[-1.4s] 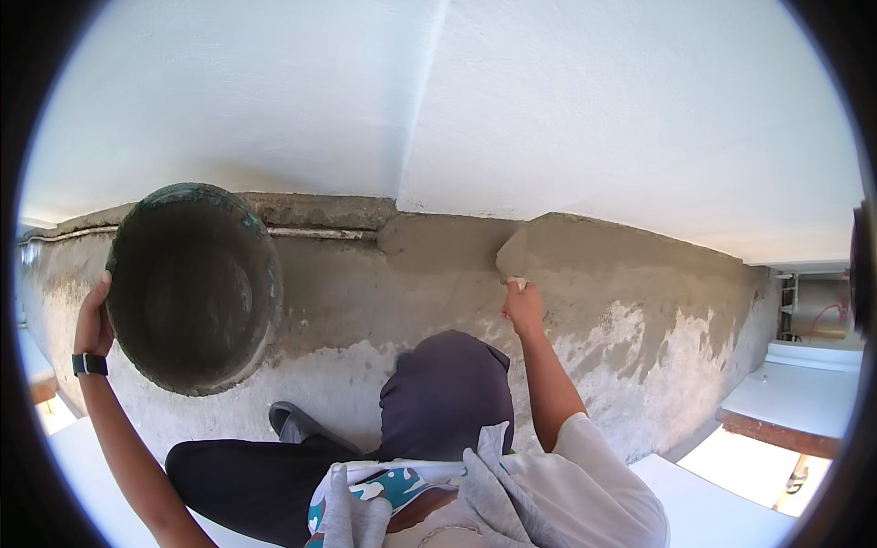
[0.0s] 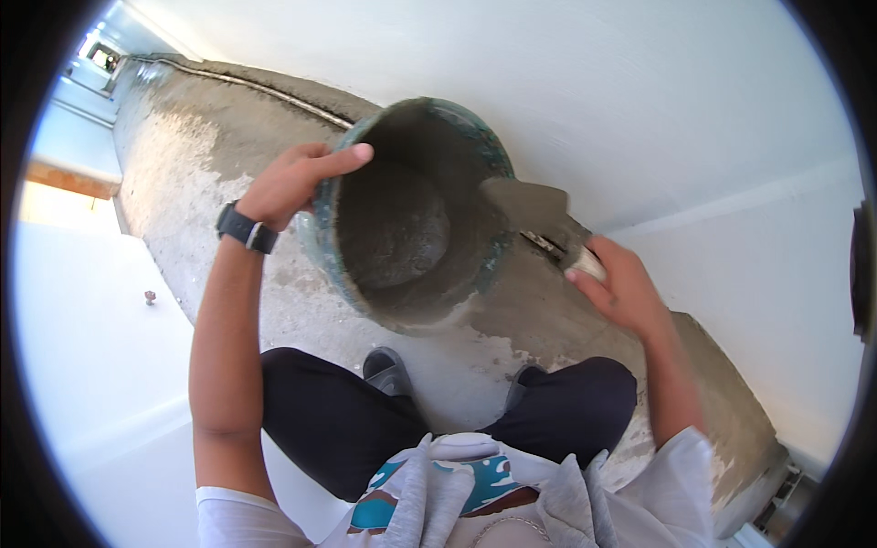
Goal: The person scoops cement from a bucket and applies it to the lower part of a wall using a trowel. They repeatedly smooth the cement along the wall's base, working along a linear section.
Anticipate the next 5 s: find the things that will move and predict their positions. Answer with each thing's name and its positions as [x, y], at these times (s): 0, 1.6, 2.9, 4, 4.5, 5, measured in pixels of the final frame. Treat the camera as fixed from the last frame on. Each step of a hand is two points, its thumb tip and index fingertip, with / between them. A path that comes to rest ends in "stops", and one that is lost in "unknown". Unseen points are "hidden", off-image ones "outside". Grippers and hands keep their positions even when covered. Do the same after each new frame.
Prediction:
teal cement bucket: [408, 218] [408, 217] [374, 201] [334, 189] [336, 194] [334, 178]
trowel with pale handle: [545, 222] [438, 259] [577, 223] hidden [409, 215] [516, 199]
left hand: [360, 149]/[346, 175] [406, 157]/[364, 186] [289, 129]/[304, 146] [318, 121]/[307, 158] [328, 113]/[316, 148] [267, 118]/[280, 131]
right hand: [576, 272]/[593, 267] [433, 277]/[456, 279] [578, 257]/[590, 255] [388, 222]/[396, 208] [425, 206]/[459, 206] [539, 214]/[556, 222]

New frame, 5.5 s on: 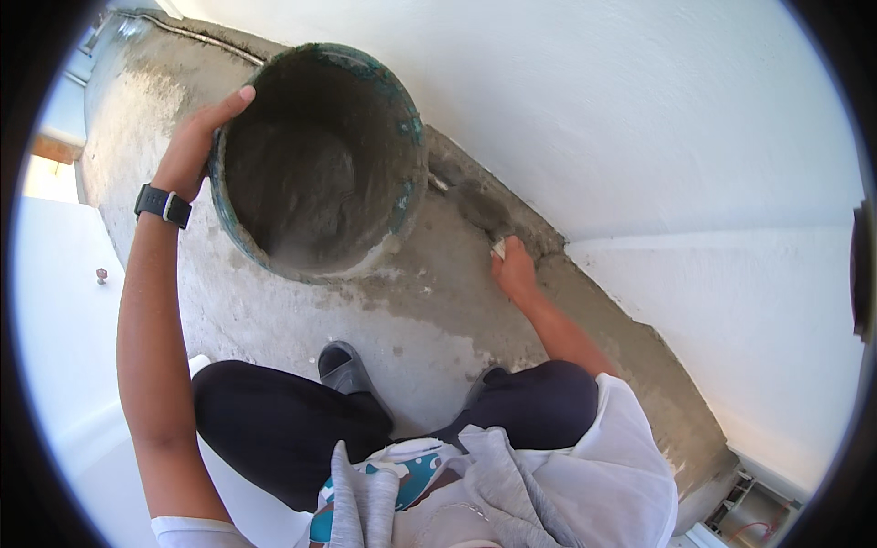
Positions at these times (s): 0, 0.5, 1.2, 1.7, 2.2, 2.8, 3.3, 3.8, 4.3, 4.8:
teal cement bucket: [318, 164] [309, 170] [292, 164] [320, 161] [282, 159] [266, 168] [288, 165] [298, 181] [315, 169] [342, 164]
trowel with pale handle: [486, 219] [398, 161] [362, 192] [338, 215] [456, 166] [439, 176] [487, 120] [382, 173] [393, 187] [406, 204]
left hand: [246, 87]/[256, 106] [264, 108]/[252, 145] [302, 115]/[249, 163] [278, 96]/[246, 147] [192, 98]/[219, 110] [162, 122]/[195, 125] [209, 106]/[223, 126] [290, 133]/[256, 166] [301, 119]/[259, 159] [315, 96]/[274, 137]
right hand: [494, 254]/[506, 246] [445, 195]/[450, 177] [361, 212]/[364, 200] [363, 214]/[389, 213] [495, 178]/[522, 194] [446, 215]/[455, 202] [499, 173]/[519, 177] [357, 187]/[362, 179] [350, 228]/[363, 217] [439, 207]/[474, 205]

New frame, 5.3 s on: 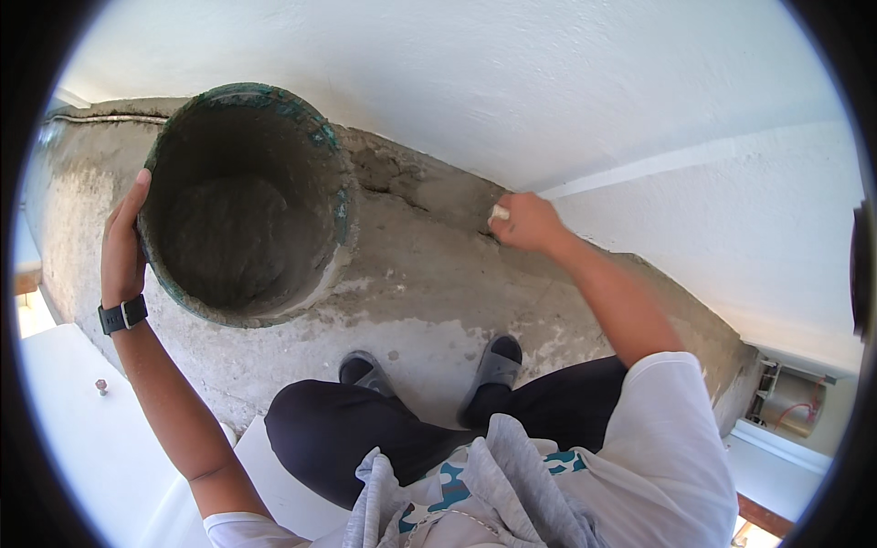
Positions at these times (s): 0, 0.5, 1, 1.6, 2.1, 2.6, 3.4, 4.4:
teal cement bucket: [247, 207] [235, 213] [243, 221] [232, 230] [210, 220] [170, 241] [156, 232] [181, 216]
trowel with pale handle: [466, 203] [452, 213] [374, 157] [296, 217] [244, 266] [238, 137] [323, 162] [266, 197]
left hand: [140, 172]/[165, 170] [124, 195]/[151, 187] [169, 196]/[170, 234] [206, 208]/[193, 256] [129, 216]/[142, 249] [91, 247]/[113, 266] [89, 246]/[105, 256] [211, 147]/[188, 190]
right hand: [494, 224]/[506, 218] [471, 242]/[480, 229] [413, 192]/[431, 177] [289, 258]/[292, 252] [265, 257]/[284, 238] [269, 123]/[308, 122] [345, 189]/[348, 176] [272, 204]/[278, 196]

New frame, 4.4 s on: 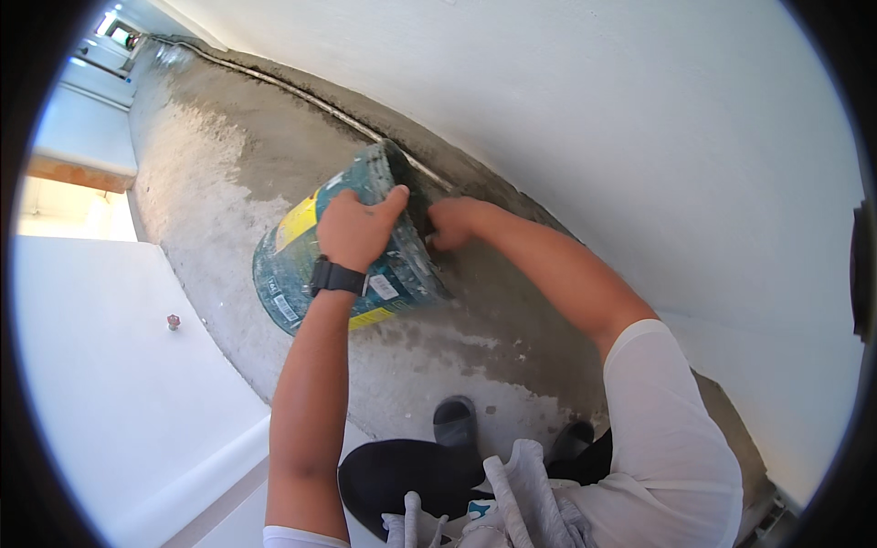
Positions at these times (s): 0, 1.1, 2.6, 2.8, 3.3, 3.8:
trowel with pale handle: [429, 238] [415, 252] [491, 241] [488, 241] [490, 243] [514, 288]
left hand: [400, 190]/[360, 218] [397, 183]/[359, 218] [410, 174]/[361, 194] [406, 175]/[360, 192] [401, 189]/[352, 203] [403, 176]/[360, 205]
right hand: [435, 249]/[441, 241] [419, 259]/[427, 251] [503, 254]/[516, 253] [502, 255]/[515, 254] [499, 257]/[510, 257] [527, 316]/[539, 298]

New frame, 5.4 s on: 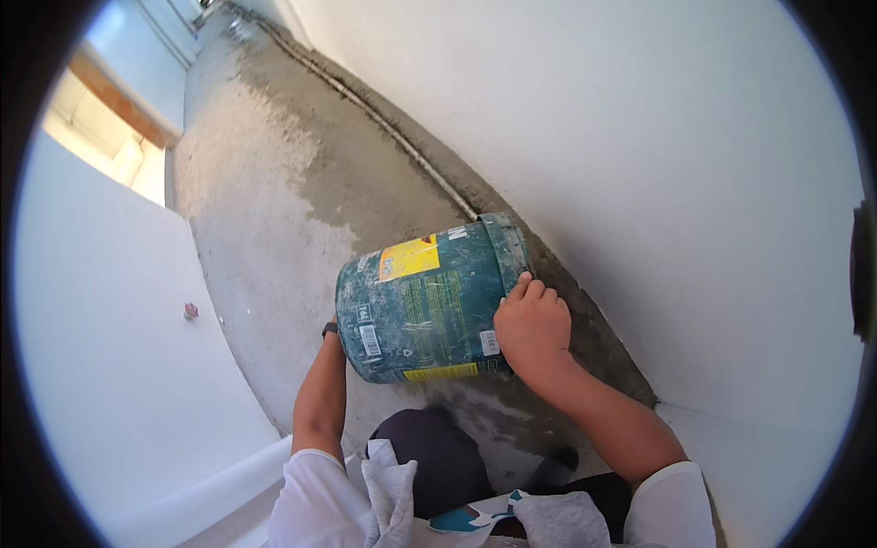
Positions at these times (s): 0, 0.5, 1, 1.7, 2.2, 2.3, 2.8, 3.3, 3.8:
teal cement bucket: [432, 301] [472, 298] [465, 297] [450, 282] [453, 277] [454, 277] [457, 275] [430, 245] [455, 262]
left hand: [361, 278]/[377, 282] [374, 302]/[401, 306] [361, 297]/[383, 294] [334, 254]/[349, 244] [326, 265]/[347, 253] [333, 273]/[353, 257] [356, 289]/[364, 256] [319, 241]/[333, 214] [356, 235]/[370, 219]
right hand: [519, 295]/[531, 281] [568, 280]/[583, 260] [562, 271]/[579, 247] [561, 325]/[581, 303] [558, 328]/[579, 303] [562, 329]/[580, 303] [563, 335]/[572, 298] [533, 329]/[545, 294] [533, 341]/[542, 314]

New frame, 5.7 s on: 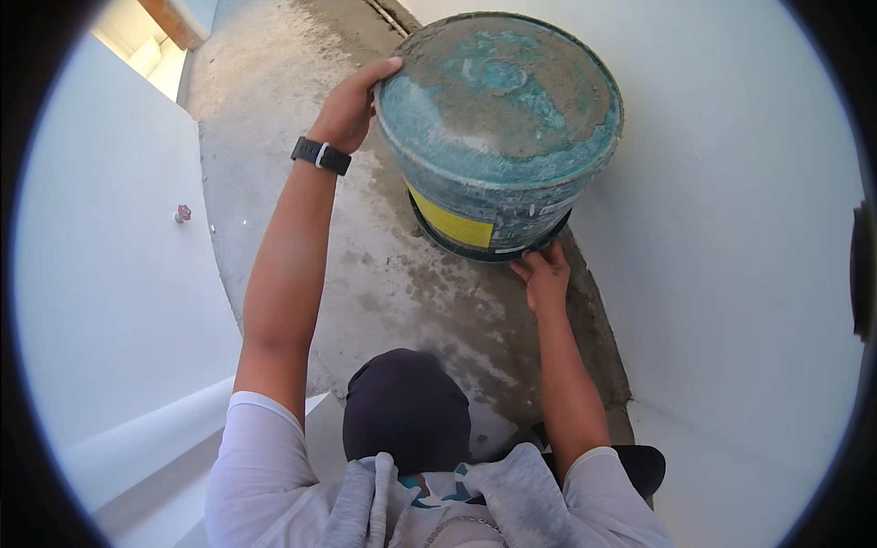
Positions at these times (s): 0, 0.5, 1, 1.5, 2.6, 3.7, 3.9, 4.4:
teal cement bucket: [496, 137] [501, 163] [450, 139] [467, 89] [449, 115] [428, 100] stops
left hand: [388, 69]/[403, 76] [413, 90]/[427, 96] [371, 75]/[390, 82] [372, 21]/[383, 32] [363, 64]/[366, 77] [343, 43]/[337, 75] [344, 68]/[343, 96] [358, 50]/[349, 84]
right hand: [525, 255]/[534, 234] [532, 267]/[540, 247] [500, 227]/[511, 208] [503, 208]/[513, 189] [493, 207]/[509, 195] [471, 173]/[488, 164] [475, 190]/[494, 182] [470, 179]/[489, 170]

